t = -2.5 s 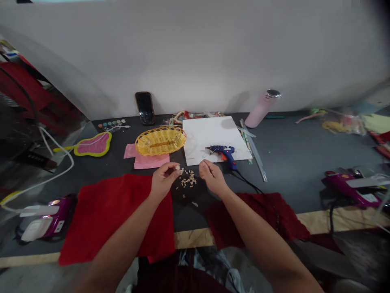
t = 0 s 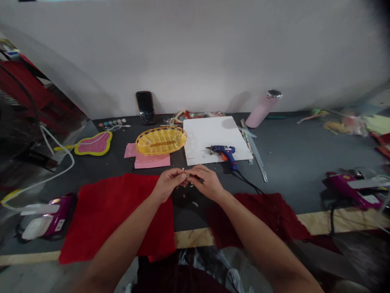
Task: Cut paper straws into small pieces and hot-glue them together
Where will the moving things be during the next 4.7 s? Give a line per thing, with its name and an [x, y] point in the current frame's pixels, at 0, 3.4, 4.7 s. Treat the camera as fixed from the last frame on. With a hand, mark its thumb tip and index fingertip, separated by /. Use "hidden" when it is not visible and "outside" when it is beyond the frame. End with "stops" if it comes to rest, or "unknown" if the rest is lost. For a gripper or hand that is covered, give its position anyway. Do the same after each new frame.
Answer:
white paper strip: [208, 121] [194, 121] [246, 91]
round cluster of glued straw pieces: [185, 172] hidden [161, 143]
left hand: [186, 175]/[188, 176] [191, 137]/[194, 140] [211, 131]/[209, 128]
right hand: [191, 177]/[184, 173] [202, 130]/[197, 121] unknown

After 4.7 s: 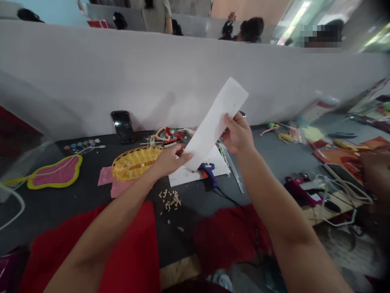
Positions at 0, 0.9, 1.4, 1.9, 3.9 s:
blue hot glue gun: [208, 169] [208, 169] [208, 169] [207, 168] [217, 161]
white paper strip: [216, 124] [263, 145] [283, 154] [285, 158] hidden
left hand: [190, 155]/[188, 150] [165, 216]/[172, 212] [165, 213]/[172, 212] [186, 195]/[185, 188] [157, 210]/[163, 203]

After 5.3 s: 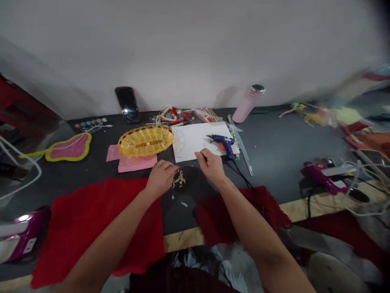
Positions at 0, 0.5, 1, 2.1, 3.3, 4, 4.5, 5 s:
blue hot glue gun: [225, 142] [225, 142] [225, 142] hidden [235, 145] [237, 138] [202, 153] [195, 157]
small paper straw piece assembly: hidden hidden hidden hidden [172, 175] [167, 168] [171, 159] [170, 159]
left hand: [175, 172]/[180, 168] [164, 171]/[169, 168] [167, 172]/[173, 169] [173, 177]/[175, 179] [169, 177]/[172, 175] [167, 169]/[169, 165] [170, 162]/[169, 157] [170, 162]/[169, 158]
right hand: [197, 155]/[198, 160] [187, 171]/[182, 169] [186, 170]/[182, 170] unknown

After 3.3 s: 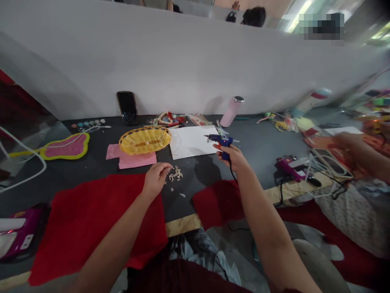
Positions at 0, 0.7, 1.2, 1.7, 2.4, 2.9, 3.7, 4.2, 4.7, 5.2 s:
blue hot glue gun: [223, 142] [224, 135] [198, 147] [193, 151] [192, 151] [191, 151] [192, 152] [209, 144] [214, 143] [207, 141]
small paper straw piece assembly: [171, 168] [168, 161] [170, 154] stops
left hand: [169, 169]/[171, 168] [168, 162]/[168, 159] [170, 156]/[169, 153] stops
right hand: [220, 147]/[220, 145] [221, 139]/[221, 139] [200, 153]/[196, 155] [195, 156]/[192, 158] [194, 157]/[192, 159] [194, 157]/[192, 158] [194, 157]/[192, 158] [209, 145]/[207, 149] [214, 145]/[215, 151] [208, 146]/[205, 145]

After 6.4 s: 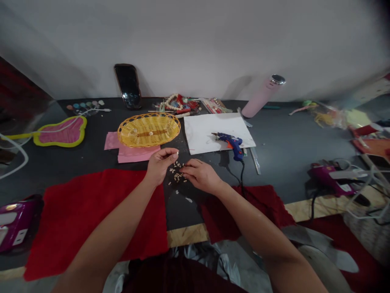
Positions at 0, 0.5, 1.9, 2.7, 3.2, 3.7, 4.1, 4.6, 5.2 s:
small paper straw piece assembly: [178, 152] [178, 152] [188, 163] [188, 162] [189, 163] [188, 163] [187, 160] [179, 153] [178, 152]
small cut paper straw piece: hidden [182, 171] [191, 164] [190, 162] hidden hidden hidden hidden hidden
left hand: [178, 156]/[177, 151] [178, 156]/[177, 151] [187, 164]/[189, 163] [187, 164]/[189, 163] [187, 164]/[189, 164] [186, 164]/[189, 162] [186, 163]/[187, 161] [178, 155]/[177, 151] [177, 156]/[178, 151]
right hand: [185, 174]/[180, 172] [188, 174]/[181, 174] [192, 164]/[196, 163] [193, 163]/[191, 165] [191, 165]/[190, 169] [191, 164]/[190, 169] [194, 161]/[192, 166] [203, 154]/[204, 155] [187, 156]/[181, 142]

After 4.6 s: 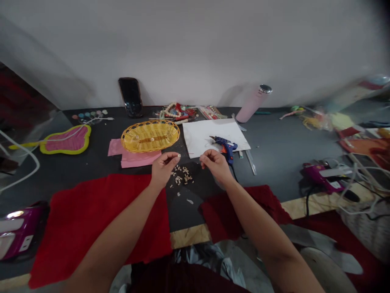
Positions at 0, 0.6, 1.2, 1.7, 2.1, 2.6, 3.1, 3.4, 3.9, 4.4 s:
right hand: [202, 156]/[203, 158] [187, 159]/[181, 147] [229, 134]/[225, 148] [221, 142]/[220, 139] [252, 137]/[253, 131] [206, 152]/[203, 151] [189, 162]/[185, 162] [187, 172]/[183, 174] [179, 176]/[178, 177] [183, 173]/[182, 175]

